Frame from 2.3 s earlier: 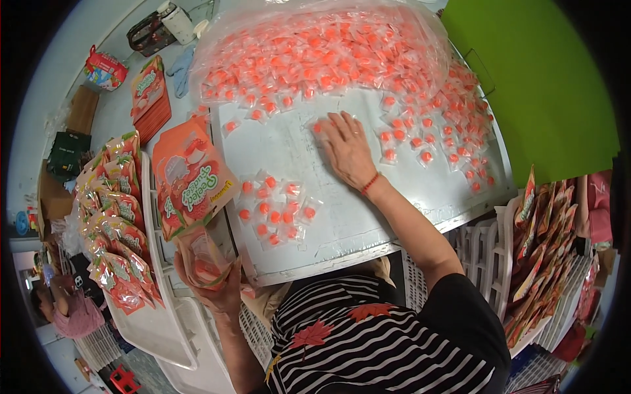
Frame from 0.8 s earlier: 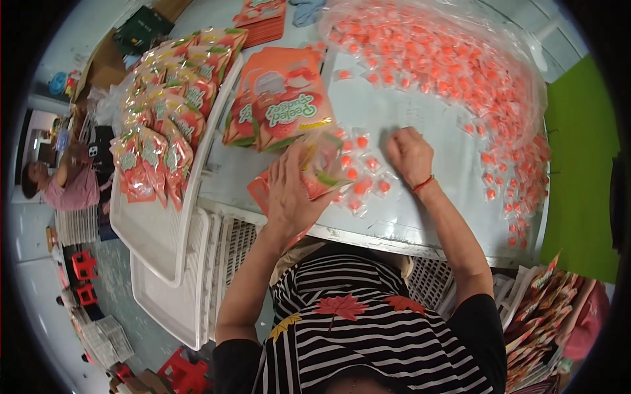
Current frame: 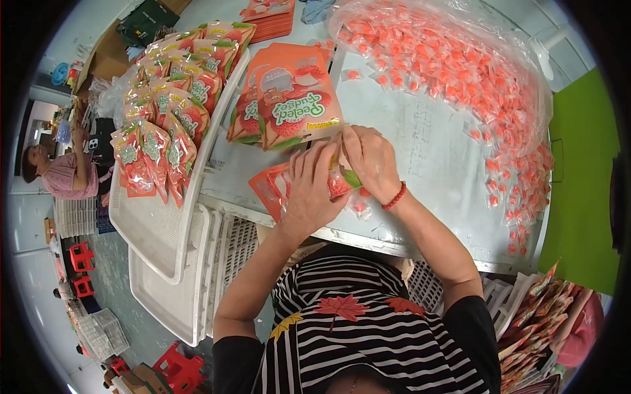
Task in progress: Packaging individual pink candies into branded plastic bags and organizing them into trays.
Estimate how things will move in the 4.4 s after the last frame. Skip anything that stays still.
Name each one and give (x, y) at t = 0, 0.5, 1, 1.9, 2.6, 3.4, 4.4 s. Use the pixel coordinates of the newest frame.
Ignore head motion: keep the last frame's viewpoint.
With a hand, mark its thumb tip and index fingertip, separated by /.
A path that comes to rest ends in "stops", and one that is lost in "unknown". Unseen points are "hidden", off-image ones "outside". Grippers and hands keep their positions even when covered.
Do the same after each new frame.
orange Peeled Fudge pouch: (311, 179) (310, 170) (322, 168) (331, 195) (279, 178) (312, 170) (318, 160)
small pile of wrapped pink candies: (360, 197) (360, 197) (364, 183) (363, 155) (347, 168) (350, 157) (351, 150)
left hand: (346, 191)/(333, 144) (351, 180)/(332, 131) (349, 186)/(324, 132) (345, 228)/(333, 154) (303, 203)/(256, 147) (338, 189)/(316, 139) (349, 180)/(319, 127)
right hand: (347, 133)/(346, 145) (346, 132)/(338, 137) (359, 181)/(357, 159) (362, 212)/(362, 206) (338, 198)/(342, 168) (351, 166)/(355, 160) (364, 125)/(355, 129)

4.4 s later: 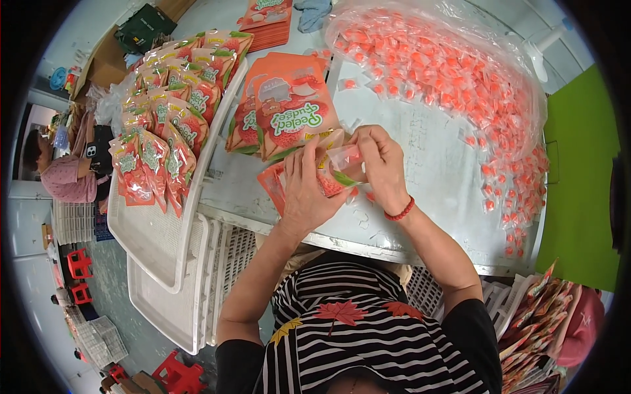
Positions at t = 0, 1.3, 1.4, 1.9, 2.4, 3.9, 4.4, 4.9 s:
orange Peeled Fudge pouch: (317, 169) (251, 153) (247, 155) (257, 167) (279, 169) (320, 156) (343, 154) (337, 155)
few wrapped pink candies: hidden (339, 157) (349, 166) (365, 191) (376, 163) hidden hidden hidden
left hand: (348, 188)/(318, 137) (287, 172)/(247, 143) (284, 177)/(259, 158) (290, 188)/(260, 167) (316, 195)/(262, 147) (365, 180)/(284, 130) (367, 181)/(301, 130) (364, 179)/(293, 133)
right hand: (362, 134)/(353, 139) (327, 167)/(348, 131) (321, 162)/(341, 126) (351, 202)/(355, 165) (352, 179)/(359, 151) (408, 145)/(415, 125) (419, 155)/(424, 143) (398, 157)/(400, 145)

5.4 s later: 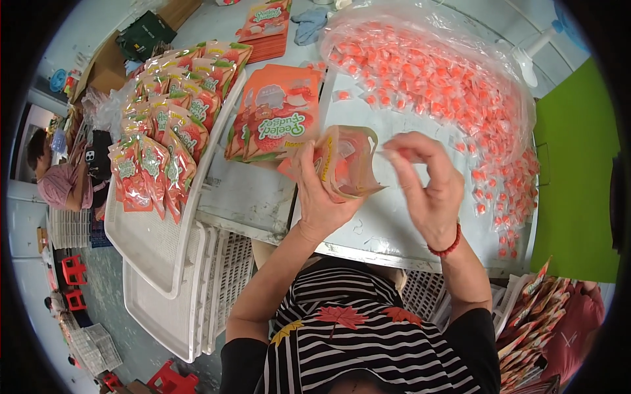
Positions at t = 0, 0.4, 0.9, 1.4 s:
orange Peeled Fudge pouch: (345, 163) (343, 164) (340, 204) (332, 208)
left hand: (368, 188)/(309, 139) (365, 195)/(307, 133) (331, 171)/(335, 178) (309, 172)/(320, 170)
right hand: (395, 156)/(395, 142) (364, 194)/(365, 184) (368, 234)/(373, 208) (365, 198)/(369, 177)

